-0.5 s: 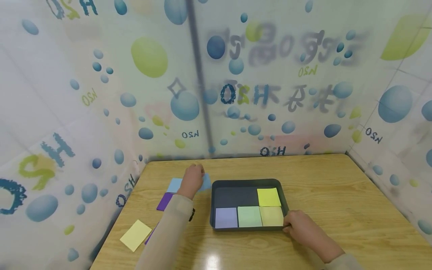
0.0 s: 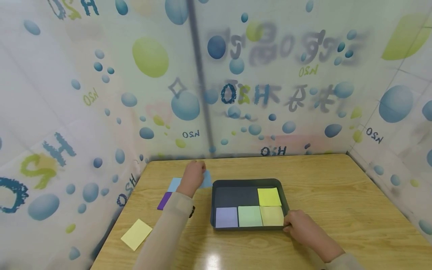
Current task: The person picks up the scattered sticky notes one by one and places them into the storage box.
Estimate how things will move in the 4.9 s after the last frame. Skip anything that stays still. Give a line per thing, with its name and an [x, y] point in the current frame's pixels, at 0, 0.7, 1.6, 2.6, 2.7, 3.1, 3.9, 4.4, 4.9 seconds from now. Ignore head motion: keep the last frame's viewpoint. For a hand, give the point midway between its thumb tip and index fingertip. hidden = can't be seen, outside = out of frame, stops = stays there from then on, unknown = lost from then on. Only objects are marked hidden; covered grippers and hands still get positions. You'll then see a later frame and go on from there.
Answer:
light blue sticky note pad: [205, 180] [217, 180] [228, 191] [227, 196] stops
left hand: [201, 171] [211, 172] [225, 179] [223, 184] [223, 184] [224, 187] [226, 188] [225, 188] [215, 185]

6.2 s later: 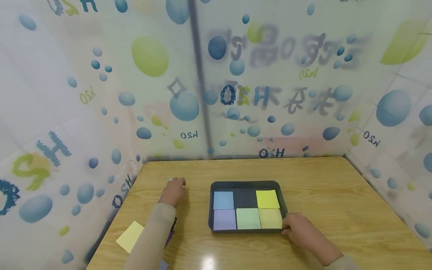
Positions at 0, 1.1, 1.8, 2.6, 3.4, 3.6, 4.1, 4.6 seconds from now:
light blue sticky note pad: hidden [178, 185] [179, 184] [179, 184] [179, 186] [178, 186] [183, 180] [188, 177]
left hand: [181, 187] [180, 184] [180, 184] [179, 184] [179, 181] [178, 178] [179, 172] [186, 170]

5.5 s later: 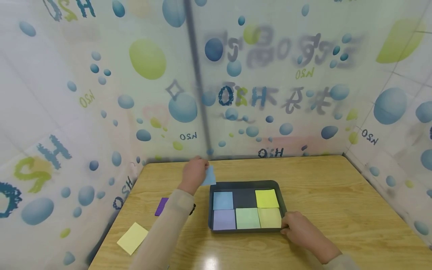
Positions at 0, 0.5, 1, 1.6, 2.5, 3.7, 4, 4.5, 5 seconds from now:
light blue sticky note pad: [208, 176] [216, 185] [223, 190] [225, 195] [225, 200] stops
left hand: [204, 167] [214, 176] [221, 180] [224, 185] [221, 191] [221, 190] [220, 188] [211, 190] [201, 193]

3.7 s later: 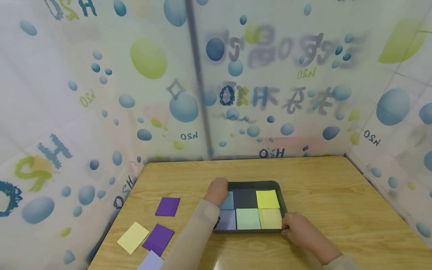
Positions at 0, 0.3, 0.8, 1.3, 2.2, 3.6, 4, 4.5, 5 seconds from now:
dark purple sticky note pad: [168, 206] [168, 206] [168, 206] [168, 206] [170, 207] [168, 201] [173, 195] [179, 193] [195, 189]
left hand: [222, 191] [220, 188] [211, 190] [202, 193] [171, 204] [168, 193] [170, 189] [177, 186] [192, 182]

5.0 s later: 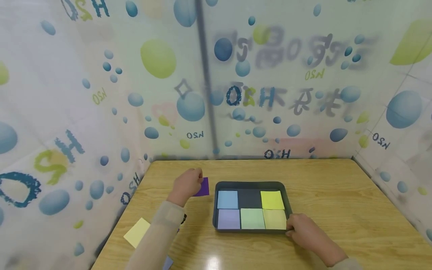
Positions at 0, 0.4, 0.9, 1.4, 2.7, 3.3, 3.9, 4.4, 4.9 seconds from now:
dark purple sticky note pad: [200, 187] [207, 186] [220, 187] [239, 190] [251, 198] stops
left hand: [198, 181] [204, 180] [217, 180] [237, 184] [249, 191] [249, 190] [249, 192] [249, 193] [246, 190]

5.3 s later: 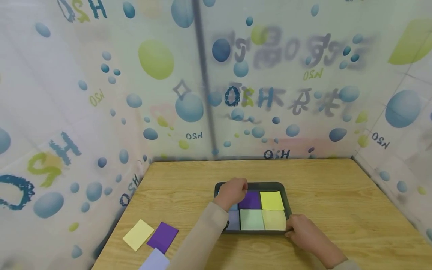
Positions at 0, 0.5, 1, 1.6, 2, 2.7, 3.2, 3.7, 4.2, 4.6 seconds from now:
dark purple sticky note pad: [163, 237] [163, 237] [163, 237] [163, 237] [163, 237] [163, 238] [164, 236] [167, 231] [170, 226] [173, 222]
left hand: [244, 192] [233, 193] [209, 200] [186, 217] [174, 227] [169, 233] [170, 227] [172, 223] [174, 218] [176, 214]

